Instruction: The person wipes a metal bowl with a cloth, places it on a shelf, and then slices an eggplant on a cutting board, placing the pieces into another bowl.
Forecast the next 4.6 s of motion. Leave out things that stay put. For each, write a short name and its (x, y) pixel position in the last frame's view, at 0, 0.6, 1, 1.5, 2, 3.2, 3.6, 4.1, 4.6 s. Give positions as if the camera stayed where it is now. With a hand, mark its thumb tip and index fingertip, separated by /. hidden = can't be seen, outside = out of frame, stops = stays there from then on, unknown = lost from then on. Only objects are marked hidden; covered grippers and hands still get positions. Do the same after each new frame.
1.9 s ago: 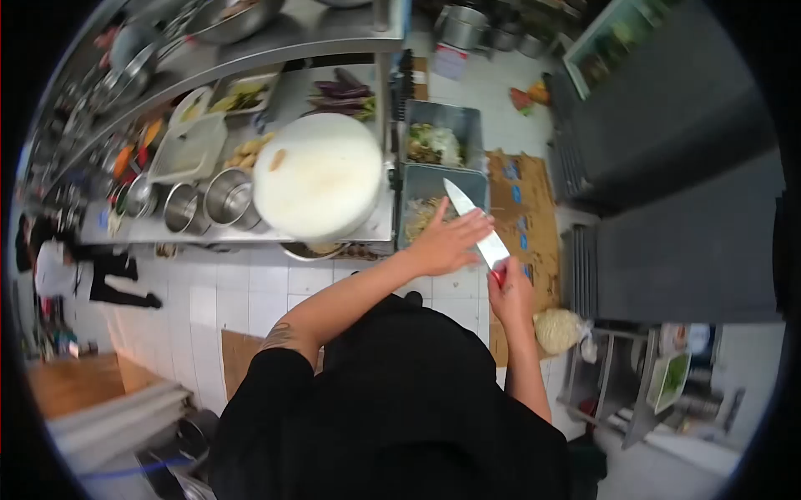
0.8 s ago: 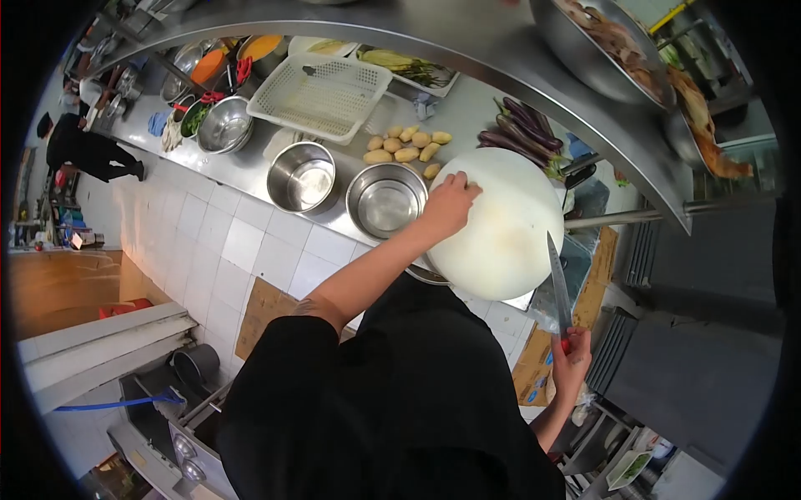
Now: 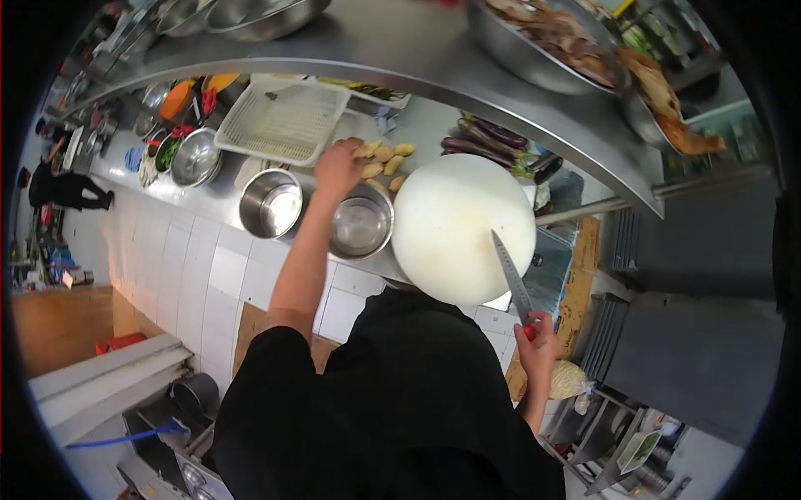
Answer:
red-handled chef's knife: (516, 285) (480, 222) (485, 244) stops
round steel pot: (272, 204) (274, 202) (262, 214) (322, 276) (421, 263) (660, 227) (664, 216) (682, 219) (684, 230)
blue cloth: hidden hidden hidden hidden (600, 134) (608, 120) (595, 108) (616, 103) (606, 112)
left hand: (360, 159)/(359, 144) (258, 207)/(233, 203) (266, 243)/(251, 230) (357, 319)/(302, 323) (453, 321)/(402, 308) (653, 277)/(657, 277) (700, 268)/(662, 269) (706, 259)/(678, 271) (712, 250)/(686, 292)
right hand: (521, 328)/(533, 317) (488, 261)/(494, 254) (595, 222)/(592, 228) (573, 108)/(569, 99) (637, 161)/(630, 159) (662, 249)/(656, 247) (662, 263)/(651, 258) (691, 259)/(675, 265) (692, 220)/(676, 246)

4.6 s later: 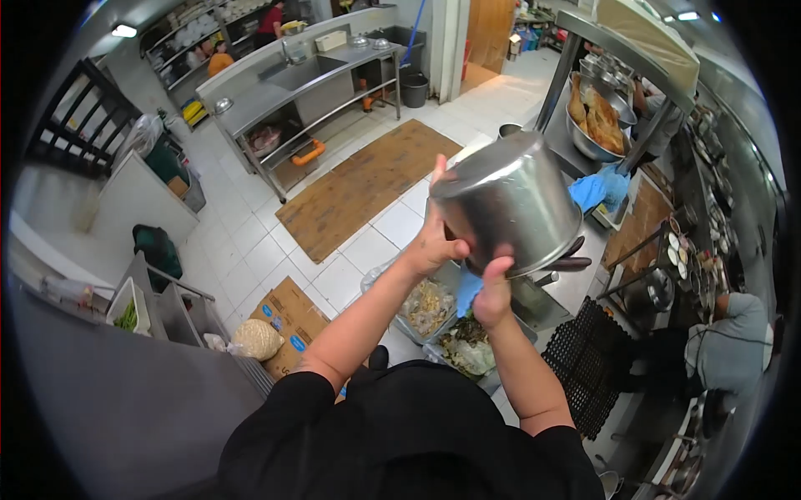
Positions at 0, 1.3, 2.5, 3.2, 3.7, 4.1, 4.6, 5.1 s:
round steel pot: (507, 204) (525, 225) (499, 215) (485, 207) (318, 190) (229, 248) (323, 114) (422, 133)
blue cloth: (596, 191) (602, 198) (560, 215) (552, 218) (577, 224) stops
left hand: (464, 252)/(443, 164) (511, 270)/(483, 207) (506, 249)/(476, 194) (439, 225)/(438, 167) (291, 174)/(295, 170) (219, 234)/(226, 243) (311, 109)/(313, 100) (408, 105)/(415, 109)
right hand: (508, 262)/(479, 227) (479, 267)/(476, 231) (499, 203)/(500, 189) (458, 252)/(458, 242) (392, 380)/(391, 378) (391, 242)/(388, 251) (364, 283)/(365, 290) (417, 160)/(425, 164)

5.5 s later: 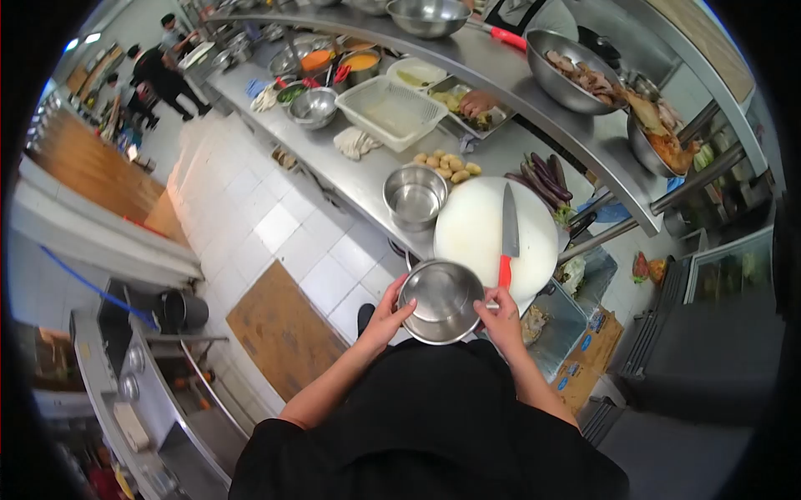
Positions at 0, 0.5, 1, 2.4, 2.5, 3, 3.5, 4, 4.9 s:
round steel pot: (441, 301) (400, 271) (405, 264) (358, 304) (358, 304) (358, 304) (358, 304) (358, 304) (387, 295)
round steel pot: (416, 196) (416, 196) (416, 196) (368, 166) (372, 167) (382, 164) stops
left hand: (414, 300)/(407, 276) (370, 243)/(377, 227) (364, 203)/(369, 199) (343, 161)/(341, 168) (348, 164)/(347, 172) (364, 215)/(366, 217) (370, 225)/(378, 224) (367, 212)/(376, 224) (362, 209)/(368, 218)
right hand: (476, 303)/(485, 301) (410, 283)/(418, 287) (423, 254)/(429, 257) (350, 367)/(349, 369) (337, 376)/(336, 378) (313, 354)/(311, 358) (318, 329)/(318, 333) (353, 284)/(354, 285) (367, 297)/(368, 300)

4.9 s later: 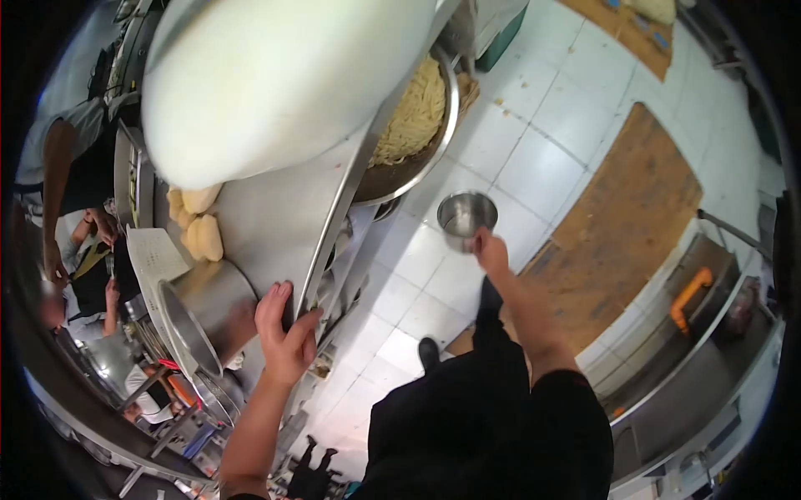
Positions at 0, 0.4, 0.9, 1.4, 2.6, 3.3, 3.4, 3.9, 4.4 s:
red-handled chef's knife: outside outside outside (206, 4) outside outside outside outside outside
round steel pot: (467, 220) outside (184, 323) (203, 280) stops
round steel pot: (206, 312) (206, 312) (201, 329) (210, 362) stops
long purple eggplant: hidden hidden hidden hidden hidden outside outside (100, 226) (107, 193)
left hand: (304, 322)/(314, 313) (294, 374)/(283, 358) (237, 351)/(240, 354) (337, 406)/(330, 407) (110, 76)/(114, 94) (191, 5)/(155, 11) outside (91, 217)/(101, 214) (110, 203)/(112, 200)
right hand: (473, 240)/(479, 237) (441, 419)/(446, 409) (298, 331)/(282, 317) outside unknown

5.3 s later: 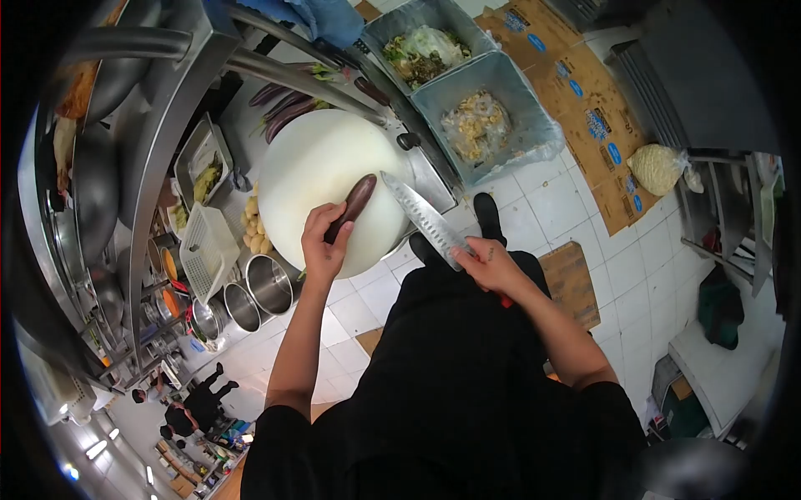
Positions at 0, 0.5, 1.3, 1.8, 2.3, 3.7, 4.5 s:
red-handled chef's knife: (441, 235) (418, 219) (387, 216) (381, 227) (374, 250) (439, 263) (400, 216)
long purple eggplant: (349, 210) (351, 210) (355, 192) (348, 192) (346, 191) (358, 224) (370, 203)
left hand: (351, 223)/(344, 206) (354, 223)/(349, 206) (344, 209)/(343, 205) (329, 242)/(324, 230) (323, 240)/(320, 242) (354, 235)/(348, 220) (366, 214)/(357, 206)
right hand: (453, 250)/(466, 263) (425, 230)/(432, 241) (384, 228)/(395, 234) (380, 233)/(395, 242) (377, 258)/(392, 261) (445, 278)/(458, 290) (401, 226)/(412, 235)

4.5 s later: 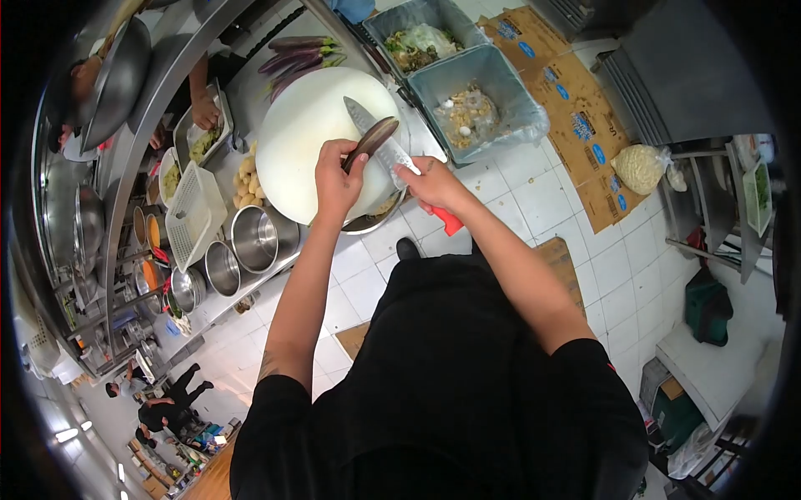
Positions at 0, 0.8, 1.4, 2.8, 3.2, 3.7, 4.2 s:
red-handled chef's knife: (396, 159) (377, 183) (371, 200) (364, 159) (364, 142) (346, 187) (342, 207)
long purple eggplant: (368, 145) (358, 144) (356, 145) (347, 141) (338, 158) (341, 149) (339, 148)
left hand: (363, 156)/(355, 146) (334, 191)/(326, 176) (321, 203)/(318, 202) (338, 167)/(339, 151) (303, 179)/(291, 166) (322, 193)/(321, 183) (317, 215)/(314, 208)
right hand: (396, 167)/(406, 181) (379, 189)/(388, 201) (374, 207)/(390, 217) (398, 183)/(398, 179) (396, 163)/(398, 159) (377, 206)/(378, 202) (379, 221)/(377, 213)

